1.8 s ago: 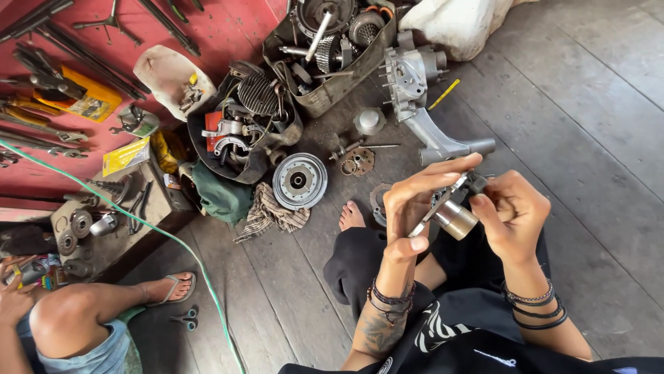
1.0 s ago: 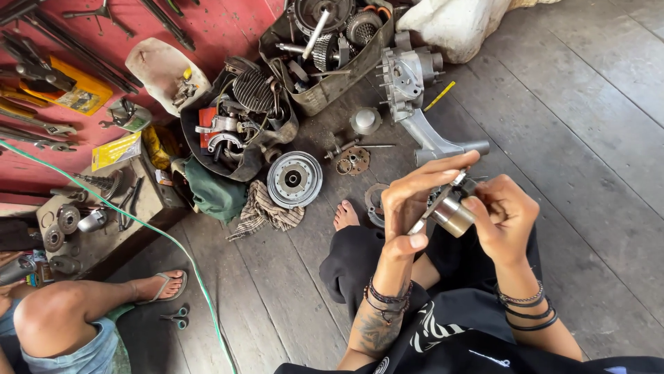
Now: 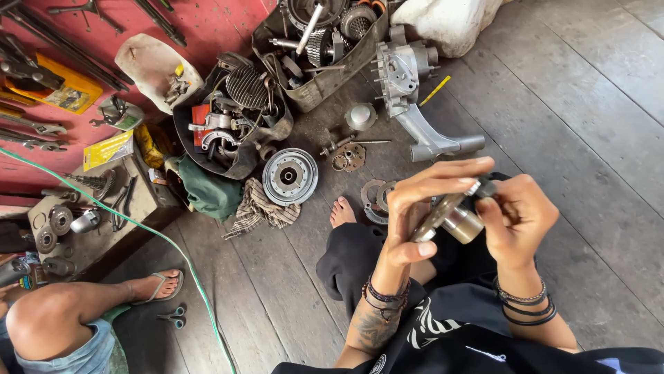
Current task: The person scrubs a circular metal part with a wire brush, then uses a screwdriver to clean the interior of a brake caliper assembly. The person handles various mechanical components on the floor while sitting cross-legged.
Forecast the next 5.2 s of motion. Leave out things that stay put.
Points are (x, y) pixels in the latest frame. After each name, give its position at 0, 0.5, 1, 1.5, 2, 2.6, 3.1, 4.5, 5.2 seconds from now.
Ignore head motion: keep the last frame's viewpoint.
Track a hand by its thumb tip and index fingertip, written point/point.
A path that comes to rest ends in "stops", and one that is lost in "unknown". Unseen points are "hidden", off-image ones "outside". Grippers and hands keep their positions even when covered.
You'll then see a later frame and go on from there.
round perforated metal plate with hub: (446, 212) (441, 214) (439, 208) (430, 206) (446, 209) (435, 202) stops
dark-handled wire brush: (488, 191) (484, 199) (480, 189) (462, 206) (483, 195) (473, 195) (462, 206) (468, 198) (466, 201)
left hand: (431, 256)/(476, 190) (416, 254)/(461, 195) (417, 249)/(456, 184) (402, 252)/(436, 180) (423, 258)/(465, 183) (406, 245)/(436, 179) (410, 247)/(442, 180) (412, 254)/(447, 181) (414, 255)/(443, 180)
right hand: (483, 197)/(491, 202) (479, 207)/(491, 209) (481, 197)/(491, 200) (457, 208)/(464, 211) (474, 203)/(482, 205) (471, 206)/(478, 209) (462, 216)/(469, 214) (463, 205)/(471, 207) (465, 207)/(469, 206)

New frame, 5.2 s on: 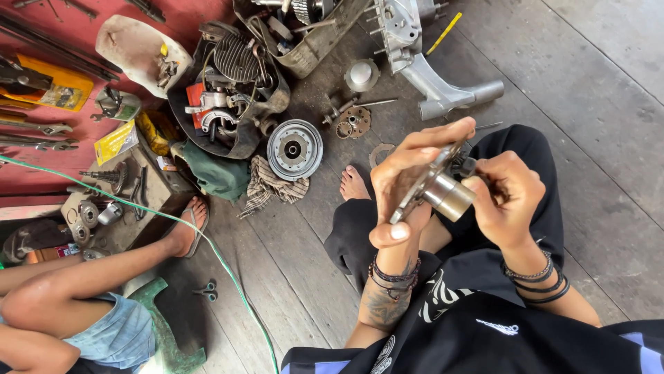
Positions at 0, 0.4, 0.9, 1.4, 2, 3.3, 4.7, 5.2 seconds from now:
round perforated metal plate with hub: (434, 183) (436, 187) (426, 190) (432, 182) (475, 189) (442, 210) (405, 241) (370, 248)
dark-handled wire brush: (470, 168) (473, 169) (459, 187) (481, 165) (507, 172) (470, 227) (444, 252) (402, 256)
left hand: (411, 239)/(437, 155) (416, 240)/(447, 164) (400, 243)/(433, 168) (407, 237)/(445, 159) (460, 228)/(501, 153) (419, 192)/(461, 175) (379, 255)/(411, 205) (343, 283)/(364, 217)
right hand: (469, 176)/(474, 173) (470, 179)/(483, 179) (457, 194)/(466, 192) (478, 173)/(492, 177) (503, 183)/(511, 188) (477, 240)/(473, 217) (448, 268)/(446, 243) (418, 274)/(405, 251)

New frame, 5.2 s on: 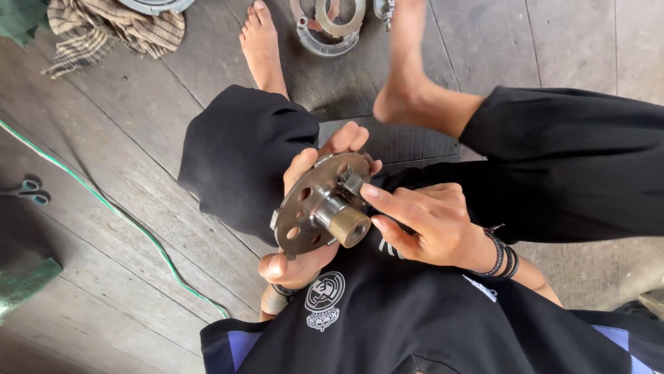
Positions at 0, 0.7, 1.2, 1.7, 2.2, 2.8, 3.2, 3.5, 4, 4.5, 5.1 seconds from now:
round perforated metal plate with hub: (324, 204) (317, 189) outside outside (322, 4) (319, 3) (316, 17) (317, 17) (317, 7) outside outside
dark-handled wire brush: (359, 189) (402, 203) outside outside outside outside outside outside outside outside outside
left hand: (281, 262)/(313, 145) (263, 246)/(326, 81) outside outside (310, 6)/(318, 9) (306, 12)/(306, 4) (305, 27)/(295, 10) (304, 25)/(294, 11) (310, 30)/(302, 3) (330, 1)/outside (348, 10)/outside
right hand: (378, 209)/(368, 187) (421, 217)/(403, 178) outside outside outside (420, 15)/outside (419, 10)/(423, 4) (419, 4)/outside outside outside outside

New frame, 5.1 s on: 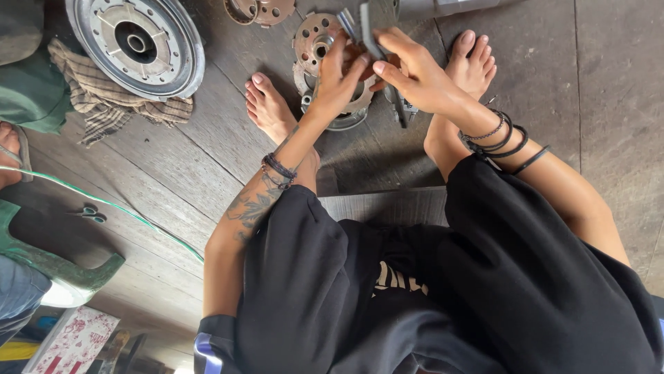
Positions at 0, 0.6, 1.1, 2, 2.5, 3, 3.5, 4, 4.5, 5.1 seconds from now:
dark-handled wire brush: (380, 60) (359, 26) (368, 14) (368, 14) (368, 14) (368, 14) (368, 14) hidden hidden hidden
flathead screwdriver: (353, 31) (334, 25) (350, 30) (446, 22) (451, 17) (461, 6) outside outside outside outside
silver brake caliper assembly with spring: (407, 102) (407, 102) (407, 102) (407, 102) (407, 102) (422, 80) (458, 316) hidden outside outside
left hand: (363, 58)/(362, 35) (345, 45)/(344, 18) (361, 43)/(357, 22) (410, 51)/(415, 41) (411, 80)/(441, 69) (399, 103)/(424, 71) (434, 289)/(519, 193) unknown
right hand: (375, 66)/(362, 38) (380, 52)/(362, 37) (389, 74)/(382, 36) (430, 52)/(428, 49) (439, 46)/(438, 45) (451, 29)/(450, 28) outside unknown

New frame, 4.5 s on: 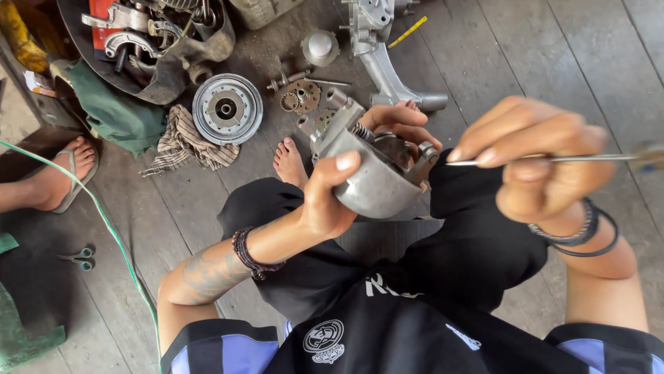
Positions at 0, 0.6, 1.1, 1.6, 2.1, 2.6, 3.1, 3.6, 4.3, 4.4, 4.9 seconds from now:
flathead screwdriver: (591, 158) (585, 176) (555, 187) (567, 175) (569, 174) (568, 183) (560, 151) (529, 184) (538, 185) (533, 181) (566, 174)
silver brake caliper assembly with spring: (373, 166) (358, 165) (348, 168) (354, 169) (360, 167) stops
left hand: (349, 161)/(419, 118) (330, 167)/(407, 114) (324, 170)/(411, 145) (327, 154)/(418, 141) (332, 153)/(420, 143) (330, 133)/(417, 129) (322, 117)/(405, 115) (326, 128)/(397, 115) (328, 113)/(416, 115) (331, 114)/(405, 113) (333, 121)/(425, 126)
right hand: (522, 156)/(495, 157) (536, 164)/(518, 133) (508, 195)/(466, 176) (529, 186)/(489, 171) (525, 183)/(489, 170) (522, 189)/(483, 175) (584, 168)/(553, 141) (442, 173)/(446, 136) (439, 170)/(457, 155) (439, 171)/(458, 158) (616, 174)/(517, 168)

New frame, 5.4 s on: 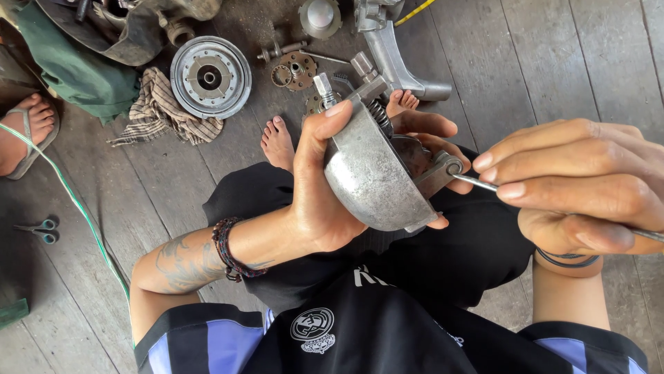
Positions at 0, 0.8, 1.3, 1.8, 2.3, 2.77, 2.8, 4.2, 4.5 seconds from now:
flathead screwdriver: (612, 224) (609, 235) (612, 234) (625, 212) (582, 178) (547, 180) (537, 177) (465, 124) (497, 108)
silver brake caliper assembly with spring: (380, 164) (387, 162) (384, 162) (395, 171) (385, 155) (364, 159) (363, 160) (358, 129) (357, 129)
left hand: (339, 104)/(431, 106) (348, 100)/(423, 104) (345, 104)/(447, 121) (360, 112)/(434, 107) (368, 142)/(436, 106) (307, 160)/(402, 126) (305, 157)/(402, 129) (358, 132)/(369, 128) (359, 133)/(368, 122)
right hand: (541, 199)/(528, 181) (556, 255)/(506, 189) (553, 249)/(509, 184) (551, 197)/(560, 189) (580, 195)/(514, 147) (539, 203)/(478, 183) (519, 196)/(471, 182) (475, 137)/(451, 122) (526, 123)/(495, 97)

